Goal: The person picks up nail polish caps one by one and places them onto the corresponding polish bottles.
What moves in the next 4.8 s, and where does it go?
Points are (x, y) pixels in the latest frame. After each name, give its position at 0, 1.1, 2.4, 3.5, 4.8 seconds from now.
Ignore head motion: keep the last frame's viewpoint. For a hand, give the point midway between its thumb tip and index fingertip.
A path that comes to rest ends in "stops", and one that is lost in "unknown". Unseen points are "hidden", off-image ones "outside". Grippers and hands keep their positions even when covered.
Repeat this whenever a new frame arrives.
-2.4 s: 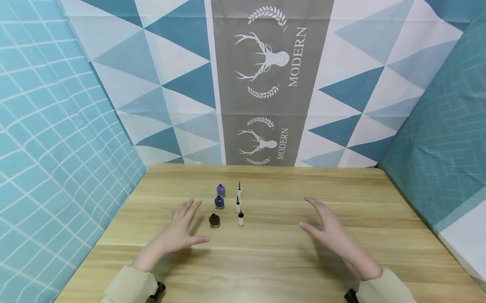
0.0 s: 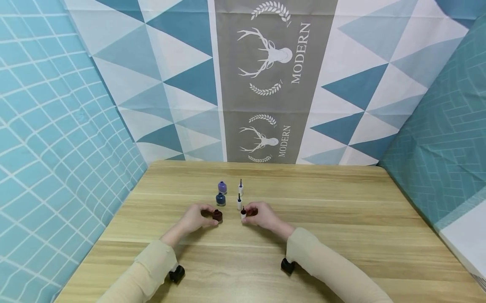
dark red nail polish bottle: (217, 216) (223, 211) (244, 196) (268, 197) (275, 201)
white cap with dark red brush: (244, 216) (263, 202) (292, 183) (300, 184) (305, 185)
left hand: (212, 220) (218, 214) (240, 201) (265, 201) (272, 205)
right hand: (237, 219) (257, 205) (286, 188) (297, 188) (301, 189)

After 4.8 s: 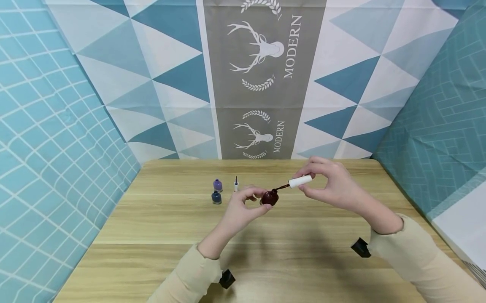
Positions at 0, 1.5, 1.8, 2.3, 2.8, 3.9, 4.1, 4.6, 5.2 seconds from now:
dark red nail polish bottle: (270, 199) (274, 201) stops
white cap with dark red brush: (299, 181) (294, 189) (292, 190) (289, 187) (286, 185) (281, 184) stops
right hand: (296, 185) (290, 193) (288, 194) (283, 190) (281, 188) (276, 190) (273, 186) (276, 181) (275, 182)

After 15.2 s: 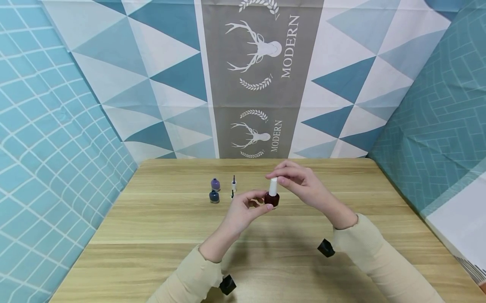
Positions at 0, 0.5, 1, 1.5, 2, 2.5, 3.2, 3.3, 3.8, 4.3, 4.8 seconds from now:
dark red nail polish bottle: (271, 200) (271, 200) (273, 201) (273, 200) (273, 201) (282, 193) (304, 184) (307, 184) (318, 183) (322, 183) (322, 185)
white cap with dark red brush: (273, 186) (273, 187) (273, 187) (274, 187) (274, 187) (285, 180) (308, 173) (311, 172) (322, 172) (325, 174) (324, 178)
left hand: (268, 201) (268, 202) (270, 203) (270, 203) (270, 203) (266, 199) (227, 188) (223, 187) (208, 186) (204, 187) (206, 192)
right hand: (269, 181) (269, 182) (269, 183) (269, 181) (269, 182) (281, 174) (306, 167) (309, 167) (320, 167) (324, 168) (324, 171)

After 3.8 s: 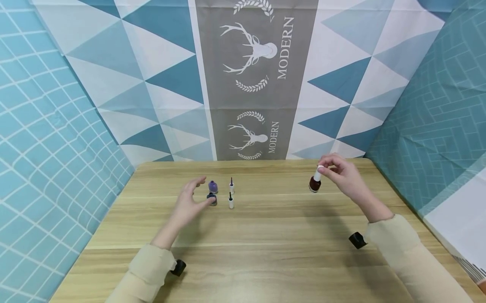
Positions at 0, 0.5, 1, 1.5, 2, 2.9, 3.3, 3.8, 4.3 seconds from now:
white cap with dark red brush: (318, 173) (322, 175) (321, 179) (320, 180) stops
left hand: (205, 188) (201, 189) (204, 194) (207, 201) stops
right hand: (316, 168) (321, 168) (321, 172) (319, 174) (320, 175) (319, 177) (319, 175) (312, 173) (298, 171)

